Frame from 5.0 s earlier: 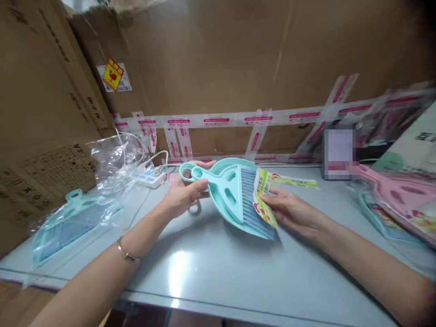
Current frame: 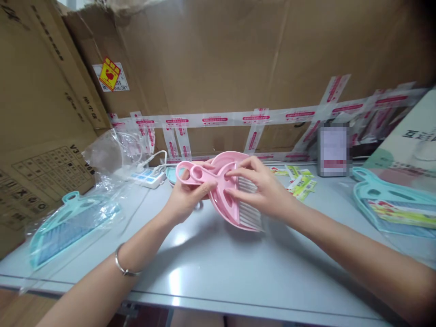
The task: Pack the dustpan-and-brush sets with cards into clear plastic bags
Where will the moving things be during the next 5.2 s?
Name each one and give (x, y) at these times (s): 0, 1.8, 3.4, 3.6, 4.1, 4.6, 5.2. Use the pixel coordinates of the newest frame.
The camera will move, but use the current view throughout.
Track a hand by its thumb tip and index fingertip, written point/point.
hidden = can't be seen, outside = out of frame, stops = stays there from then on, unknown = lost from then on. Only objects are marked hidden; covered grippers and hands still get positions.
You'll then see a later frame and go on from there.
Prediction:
pink dustpan: (230, 188) (186, 176) stops
pink brush with white bristles: (236, 194) (250, 176) stops
teal dustpan: (392, 204) (314, 188) (223, 192) (227, 190) (236, 199) (193, 171) (194, 171)
teal brush with blue bristles: (394, 204) (314, 184) (225, 190) (230, 190) (236, 197) (241, 173) (246, 173)
yellow-green product card: (402, 214) (321, 195) (252, 196) (270, 189) (302, 184) stops
clear plastic bag: (399, 218) (324, 213) (119, 156) stops
left hand: (216, 181)/(212, 170) (207, 174)/(210, 169) (197, 169)/(196, 154) (203, 181)/(205, 169) (229, 206)/(230, 183) (192, 175)/(182, 171) (195, 178)/(186, 176)
right hand: (231, 188)/(229, 181) (312, 177)/(319, 178) (246, 192)/(244, 195) (263, 183)/(261, 182) (228, 200)/(226, 192) (252, 179)/(238, 181) (258, 180)/(242, 177)

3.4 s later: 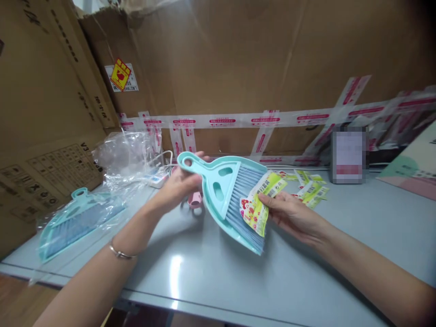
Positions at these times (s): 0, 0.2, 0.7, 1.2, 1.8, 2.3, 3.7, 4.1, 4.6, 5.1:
teal dustpan: (233, 197) (238, 196) (251, 208) (200, 173) (201, 173) (188, 155) (237, 213) (237, 212) (235, 216) (243, 224)
teal brush with blue bristles: (233, 194) (239, 195) (245, 203) (248, 176) (254, 176) (255, 176) (254, 177) (277, 157) (233, 208) (239, 215)
yellow-green product card: (261, 202) (280, 194) (316, 191) stops
left hand: (204, 170)/(204, 155) (210, 184)/(212, 171) (237, 211)/(239, 187) (198, 176)/(189, 172) (201, 179)/(192, 177) (152, 155)/(148, 168) (222, 198)/(223, 191) (220, 197)/(221, 190) (228, 197)/(223, 189) (227, 196)/(229, 197)
right hand: (255, 197)/(252, 199) (272, 187)/(269, 186) (236, 204)/(233, 195) (260, 183)/(245, 184) (266, 184)/(250, 181) (278, 171)/(263, 164) (261, 186)/(254, 179) (293, 156)/(288, 154) (241, 188)/(240, 186) (239, 186)/(243, 198)

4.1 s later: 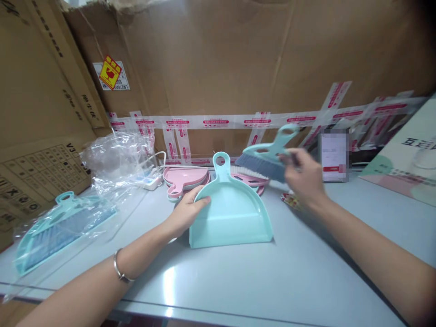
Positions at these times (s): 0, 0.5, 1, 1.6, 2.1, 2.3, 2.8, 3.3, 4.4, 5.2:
teal dustpan: (230, 213) (227, 217) (236, 225) (236, 224) (236, 224) (236, 224) (228, 199) (226, 199) (238, 194) (238, 203)
teal brush with blue bristles: (267, 158) (226, 209) (231, 215) (233, 215) (233, 216) (233, 215) (223, 193) (221, 193) (233, 186) (232, 195)
yellow-green product card: (293, 199) (293, 199) (293, 199) (293, 199) (293, 199) (302, 164) (238, 187) (229, 201) (236, 196) (241, 207)
clear plastic bag: (117, 156) (117, 156) (117, 156) (117, 156) (117, 156) (117, 156) (117, 156) (117, 156) (117, 156) (151, 150)
left hand: (213, 198)/(214, 191) (221, 198)/(216, 190) (220, 197)/(221, 198) (221, 196)/(220, 199) (221, 198)/(223, 199) (220, 196)/(222, 198) (206, 180)/(215, 182) (207, 181)/(214, 183) (180, 169)/(181, 178) (166, 167)/(163, 148)
right hand: (282, 157)/(278, 155) (234, 188)/(232, 187) (232, 187)/(235, 199) (285, 165)/(289, 169) unknown

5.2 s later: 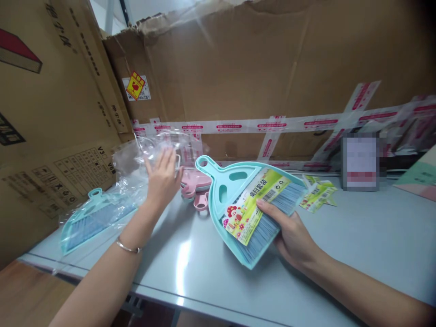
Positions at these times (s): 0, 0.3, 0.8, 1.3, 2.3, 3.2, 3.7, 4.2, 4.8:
teal dustpan: (251, 205) (249, 207) (258, 193) (258, 191) (258, 195) (256, 201) (252, 199) (254, 192) (247, 194)
teal brush with blue bristles: (245, 196) (244, 199) (253, 185) (253, 184) (253, 188) (251, 194) (247, 192) (249, 185) (243, 187)
yellow-green product card: (253, 206) (251, 205) (259, 194) (258, 195) (259, 201) (255, 202) (253, 202) (257, 197) (244, 195)
clear plastic bag: (170, 153) (217, 157) (223, 161) (227, 164) (216, 166) (217, 177) (219, 174) (220, 164) (230, 172)
left hand: (183, 168)/(180, 151) (209, 189)/(220, 170) (216, 201)/(229, 182) (214, 176)/(222, 179) (202, 169)/(208, 185) (205, 184)/(205, 191) (208, 185)/(208, 188) (220, 183)/(216, 177) (234, 203)/(228, 188)
right hand: (255, 198)/(253, 185) (253, 197)/(253, 188) (260, 193)/(260, 182) (258, 195)/(262, 181) (258, 197)/(261, 186) (258, 204)/(258, 193) (255, 203)/(256, 192) (257, 197)/(257, 186) (274, 181)/(283, 175)

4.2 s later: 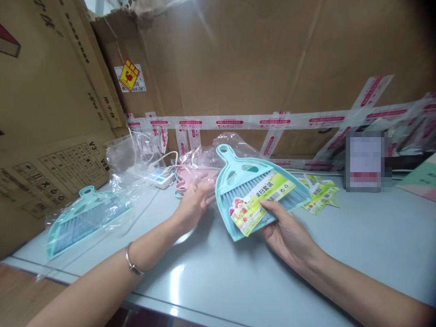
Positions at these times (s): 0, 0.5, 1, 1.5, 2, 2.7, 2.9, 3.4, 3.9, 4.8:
teal dustpan: (255, 193) (248, 195) (241, 197) (240, 191) (234, 188) (238, 181) (245, 214) (263, 303) (260, 277) (262, 289)
teal brush with blue bristles: (250, 185) (243, 188) (237, 190) (238, 186) (232, 182) (237, 175) (244, 205) (258, 283) (255, 262) (258, 272)
yellow-green product card: (261, 202) (246, 199) (237, 201) (239, 193) (236, 187) (238, 179) (246, 225) outside (276, 316) (249, 284)
clear plastic bag: (219, 163) (230, 172) (234, 175) (238, 178) (235, 176) (238, 170) (246, 199) (262, 293) (263, 293) (265, 305)
left hand: (219, 184)/(214, 177) (234, 206)/(227, 188) (226, 200)/(222, 189) (224, 192)/(222, 184) (220, 191)/(216, 188) (222, 203)/(218, 192) (222, 241)/(218, 235) outside outside outside
right hand: (258, 199)/(258, 186) (277, 182)/(287, 176) (260, 194)/(257, 193) (262, 190)/(260, 197) (260, 191)/(254, 187) (265, 188)/(264, 197) (281, 222)/(268, 218) outside/(309, 314) outside/(347, 321) outside

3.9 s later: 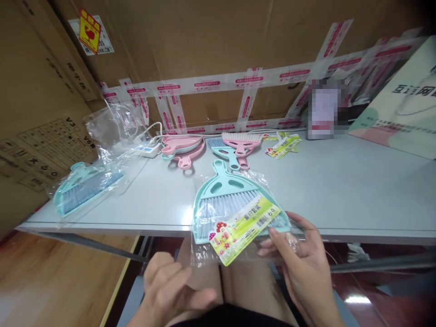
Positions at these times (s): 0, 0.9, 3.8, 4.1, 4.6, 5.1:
pink dustpan: (181, 144) (181, 144) (236, 224) (242, 224) (227, 202) (229, 200)
pink brush with white bristles: (241, 143) (241, 143) (241, 143) (241, 143) (241, 143) (267, 109)
teal dustpan: (235, 209) (234, 210) (378, 161) stops
teal brush with blue bristles: (232, 200) (232, 201) (374, 156) stops
yellow-green product card: (245, 228) (225, 210) (381, 163) stops
clear plastic bag: (237, 218) (236, 219) (380, 169) stops
left hand: (217, 282)/(203, 276) (195, 241)/(203, 248) (171, 157)/(173, 167) (200, 172)/(211, 168) (204, 222)/(210, 221) (216, 235)/(208, 212)
right hand: (269, 226)/(282, 211) (273, 268)/(281, 243) (288, 169)/(272, 168) (261, 196)/(260, 193) (257, 160)/(251, 150) (293, 103)/(287, 102)

